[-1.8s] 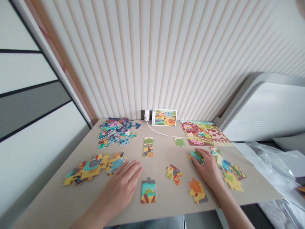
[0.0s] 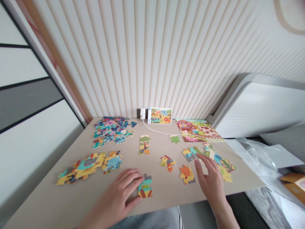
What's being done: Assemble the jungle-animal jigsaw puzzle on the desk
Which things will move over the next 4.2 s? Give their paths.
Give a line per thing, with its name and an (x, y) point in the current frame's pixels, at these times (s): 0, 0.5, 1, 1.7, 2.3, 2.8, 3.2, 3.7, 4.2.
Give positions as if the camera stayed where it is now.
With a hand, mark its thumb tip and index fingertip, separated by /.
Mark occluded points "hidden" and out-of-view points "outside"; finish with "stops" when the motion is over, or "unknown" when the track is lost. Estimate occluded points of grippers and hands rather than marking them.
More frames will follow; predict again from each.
right hand: (196, 163)/(194, 155) (197, 157)/(194, 155) (195, 157)/(192, 155) (194, 157)/(191, 155) (192, 158)/(191, 155) (195, 157)/(195, 154) stops

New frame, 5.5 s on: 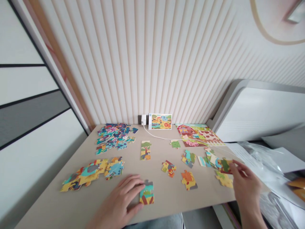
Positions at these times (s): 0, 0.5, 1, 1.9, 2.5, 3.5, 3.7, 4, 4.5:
green and maroon tree-trunk puzzle piece: (226, 166) (156, 172) (149, 178) (150, 172) (154, 169) (161, 167) stops
left hand: (138, 202)/(147, 187) (140, 202)/(147, 186) (139, 203)/(148, 180) (136, 193)/(142, 172) (135, 192)/(145, 175) (136, 192)/(144, 181) stops
right hand: (232, 164)/(233, 160) (161, 166)/(159, 166) (154, 176)/(151, 174) (154, 178)/(152, 167) (159, 173)/(161, 161) (163, 171)/(163, 175) (163, 170)/(166, 166) stops

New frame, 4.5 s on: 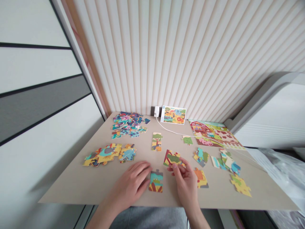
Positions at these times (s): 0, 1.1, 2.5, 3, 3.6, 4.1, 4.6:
green and maroon tree-trunk puzzle piece: (173, 160) (174, 161) (170, 162) (169, 161) (169, 162) (168, 165) (179, 161)
right hand: (174, 164)/(177, 159) (174, 164)/(178, 156) (175, 164)/(175, 155) (175, 163)/(175, 158) (175, 164)/(176, 162) (173, 165)/(176, 163) (179, 163)/(185, 155)

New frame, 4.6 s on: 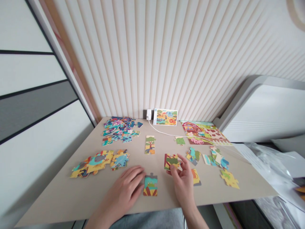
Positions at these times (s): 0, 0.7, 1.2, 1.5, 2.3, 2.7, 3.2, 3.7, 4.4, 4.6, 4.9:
green and maroon tree-trunk puzzle piece: (172, 162) (169, 161) (179, 158) (183, 142) (187, 145) (187, 146) (185, 143) (187, 144) (187, 141) (190, 143) (188, 141)
right hand: (172, 164)/(178, 156) (175, 163)/(177, 158) (186, 157)/(187, 154) (186, 140)/(186, 138) (190, 139)/(189, 138) (189, 140)/(188, 138) (188, 143)/(185, 137) (189, 143)/(190, 143) (190, 141)/(190, 143) (192, 140)/(192, 144) (189, 142)/(189, 137)

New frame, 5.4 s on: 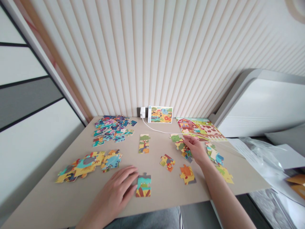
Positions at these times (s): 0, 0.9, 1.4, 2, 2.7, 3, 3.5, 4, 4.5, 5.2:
right hand: (183, 140)/(183, 137) (181, 145)/(176, 142) (179, 145)/(177, 142) (178, 149)/(180, 139) (179, 150)/(178, 143) (181, 149)/(178, 145) (181, 150)/(178, 145) (180, 150)/(176, 145) (178, 149)/(173, 145) (179, 147)/(176, 143)

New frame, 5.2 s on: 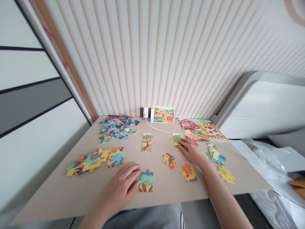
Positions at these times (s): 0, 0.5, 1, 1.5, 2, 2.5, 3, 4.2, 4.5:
teal and green puzzle piece: hidden (193, 155) (193, 155) (193, 155) (196, 153) (204, 155) stops
yellow, blue and gray puzzle piece: hidden hidden (190, 155) (190, 155) (190, 155) (190, 155) (191, 155) (155, 157) (146, 158)
left hand: (137, 181)/(144, 172) (136, 180)/(144, 172) (139, 185)/(144, 173) (139, 186)/(143, 173) (139, 186)/(143, 173) (139, 185)/(143, 172) (139, 185)/(143, 172) (139, 185)/(144, 171) (141, 187)/(146, 168)
right hand: (180, 146)/(178, 143) (186, 144)/(182, 139) (195, 185)/(191, 178) (199, 176)/(194, 167) (193, 156)/(193, 148) (202, 155)/(202, 150) (193, 159)/(193, 151) (158, 153)/(162, 155) (149, 154)/(152, 156)

